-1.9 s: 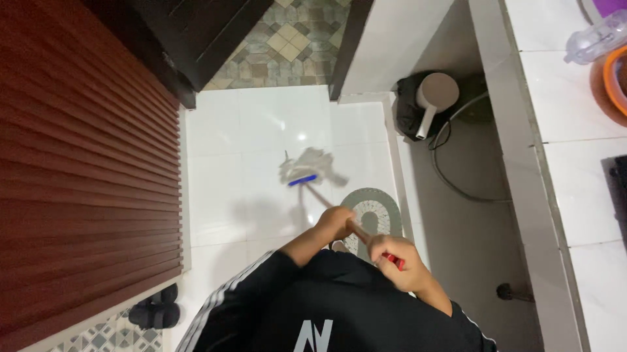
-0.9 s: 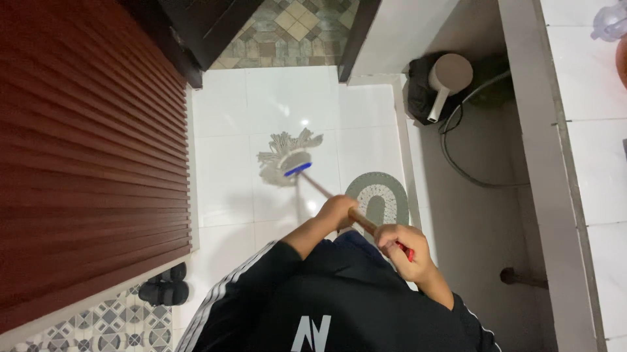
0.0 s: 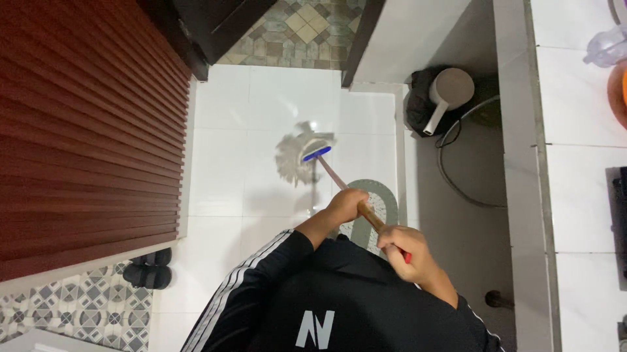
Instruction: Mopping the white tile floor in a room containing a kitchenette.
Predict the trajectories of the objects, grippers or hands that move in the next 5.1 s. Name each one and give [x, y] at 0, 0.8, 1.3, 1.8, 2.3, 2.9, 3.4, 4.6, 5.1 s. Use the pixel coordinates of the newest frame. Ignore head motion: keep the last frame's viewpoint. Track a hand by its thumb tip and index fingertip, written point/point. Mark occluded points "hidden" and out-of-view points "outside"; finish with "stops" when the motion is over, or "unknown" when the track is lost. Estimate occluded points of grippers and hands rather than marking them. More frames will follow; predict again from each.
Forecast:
string mop with blue clamp and wooden handle: [319, 157] [316, 180] [333, 172] [312, 209] [318, 185] [323, 204] [299, 165] [227, 163] [193, 101]
left hand: [372, 206]/[360, 206] [378, 212]/[373, 211] [383, 212]/[374, 213] [378, 231]/[374, 224] [372, 216]/[370, 213] [390, 229]/[383, 222] [364, 194]/[358, 193] [313, 185]/[305, 189] [260, 148]/[258, 150]
right hand: [391, 243]/[384, 244] [434, 230]/[427, 235] [427, 243]/[423, 247] [435, 234]/[424, 235] [426, 238]/[420, 240] [451, 232]/[442, 235] [415, 215]/[411, 217] [348, 193]/[345, 199] [274, 171]/[271, 175]

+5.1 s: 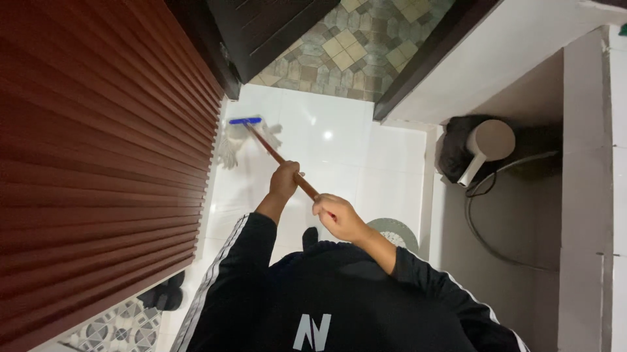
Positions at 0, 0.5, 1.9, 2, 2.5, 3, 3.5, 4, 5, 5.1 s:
string mop with blue clamp and wooden handle: [249, 126] [265, 208] [344, 192] [366, 194] [451, 224] [408, 251] [503, 243] [505, 193] [501, 175] [498, 178]
left hand: [301, 174]/[299, 176] [331, 219]/[325, 221] [388, 240]/[380, 239] [402, 247]/[398, 246] [466, 281]/[450, 274] [447, 295]/[442, 287] [507, 322]/[508, 314] [492, 256]/[497, 255] [494, 249]/[495, 248] [497, 258]/[498, 257]
right hand: [323, 211]/[319, 215] [373, 224]/[367, 231] [451, 285]/[442, 288] [474, 303]/[464, 305] [527, 338]/[516, 338] [556, 349]/[544, 345] outside [557, 329]/[548, 329] [556, 309]/[549, 309] [563, 322]/[553, 321]

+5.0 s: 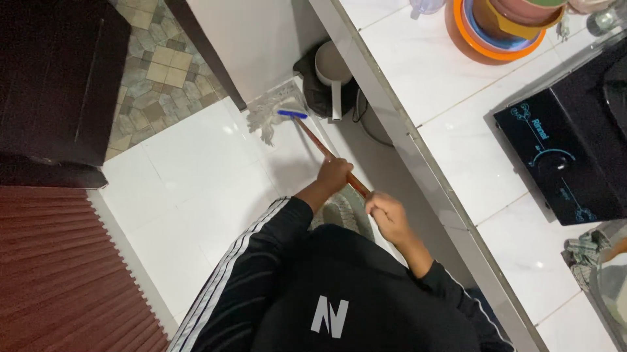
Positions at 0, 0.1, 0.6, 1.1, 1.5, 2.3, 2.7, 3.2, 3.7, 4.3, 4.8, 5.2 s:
string mop with blue clamp and wooden handle: [296, 118] [297, 122] [309, 173] [236, 218] [253, 184] [251, 238] [290, 182] [212, 224] [261, 154] [206, 142] [180, 129] [132, 138]
left hand: [349, 177]/[350, 176] [355, 183]/[355, 182] [390, 225]/[383, 220] [325, 219]/[319, 221] [341, 217]/[338, 213] [349, 242]/[339, 238] [364, 220]/[357, 214] [309, 224]/[306, 222] [333, 202]/[323, 201] [289, 180]/[285, 181] [273, 164]/[270, 164] [232, 168]/[227, 169]
right hand: [376, 209]/[372, 212] [389, 215]/[383, 219] [434, 245]/[434, 246] [352, 219]/[348, 217] [374, 231]/[366, 227] [382, 231]/[373, 232] [389, 244]/[381, 244] [339, 230]/[331, 234] [344, 237]/[339, 237] [305, 209]/[300, 212] [281, 195]/[276, 197] [218, 194]/[214, 196]

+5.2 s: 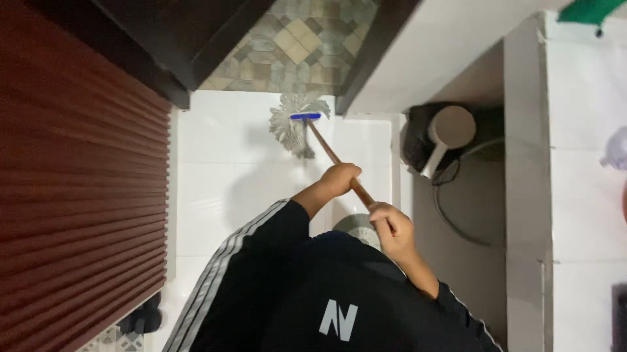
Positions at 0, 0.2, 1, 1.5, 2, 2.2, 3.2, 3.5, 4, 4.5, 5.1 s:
string mop with blue clamp and wooden handle: [308, 120] [233, 122] [311, 132] [254, 159] [345, 156] [354, 167] [428, 217] [387, 231] [356, 218] [258, 244] [207, 238]
left hand: [358, 181]/[353, 179] [296, 158]/[292, 158] [368, 191]/[368, 192] [327, 195]/[326, 196] [381, 215]/[383, 214] [390, 229]/[393, 227] [454, 292]/[452, 287] [436, 302]/[426, 290] [412, 281]/[407, 272] [335, 288]/[326, 282] [290, 271]/[288, 266]
right hand: [378, 215]/[374, 215] [307, 182]/[303, 184] [408, 220]/[404, 220] [367, 218]/[360, 217] [422, 254]/[416, 252] [442, 272]/[432, 270] [536, 351]/[523, 345] [519, 351]/[519, 346] [474, 332]/[464, 331] [375, 323]/[365, 325] [306, 309]/[297, 314]

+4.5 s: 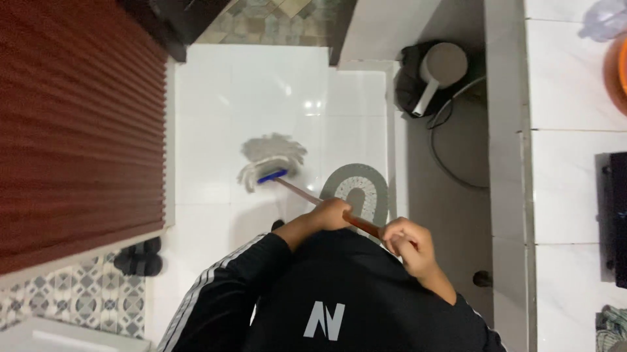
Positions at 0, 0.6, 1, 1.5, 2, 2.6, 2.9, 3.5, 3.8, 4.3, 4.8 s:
string mop with blue clamp and wooden handle: [276, 179] [226, 176] [150, 142] [157, 220] [175, 151] [230, 229] [274, 176] [237, 244] [221, 250] [224, 248] [207, 249]
left hand: [355, 224]/[345, 220] [309, 210]/[307, 207] [244, 170]/[234, 174] [262, 220]/[258, 222] [265, 188]/[256, 191] [307, 257]/[305, 255] [332, 231]/[321, 227] [302, 275]/[295, 273] [290, 278]/[280, 276] [277, 281]/[263, 277] [269, 281]/[256, 280]
right hand: [399, 237]/[390, 237] [332, 222]/[323, 227] [240, 192]/[234, 198] [275, 221]/[266, 230] [271, 210]/[264, 218] [347, 274]/[338, 279] [346, 271]/[337, 275] [323, 305]/[319, 307] [295, 317]/[291, 319] [253, 332]/[248, 336] [243, 343]/[235, 347]

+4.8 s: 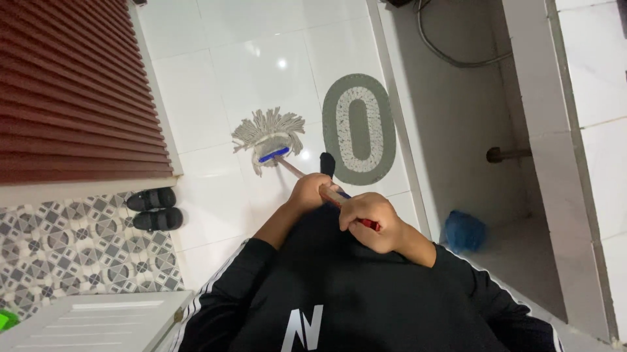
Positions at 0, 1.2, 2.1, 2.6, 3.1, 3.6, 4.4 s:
string mop with blue clamp and wooden handle: [278, 158] [326, 112] [334, 124] [325, 209] [313, 121] [326, 111] [279, 83]
left hand: [339, 187]/[324, 189] [385, 162]/[373, 164] [399, 152]/[388, 154] [397, 181]/[386, 181] [368, 140]/[361, 142] [392, 138]/[389, 139] [352, 116]/[344, 119]
right hand: [352, 222]/[347, 226] [419, 189]/[414, 195] [460, 145]/[456, 159] [441, 116]/[438, 136] [427, 123]/[417, 140] [474, 129]/[460, 147] [406, 125]/[401, 140]

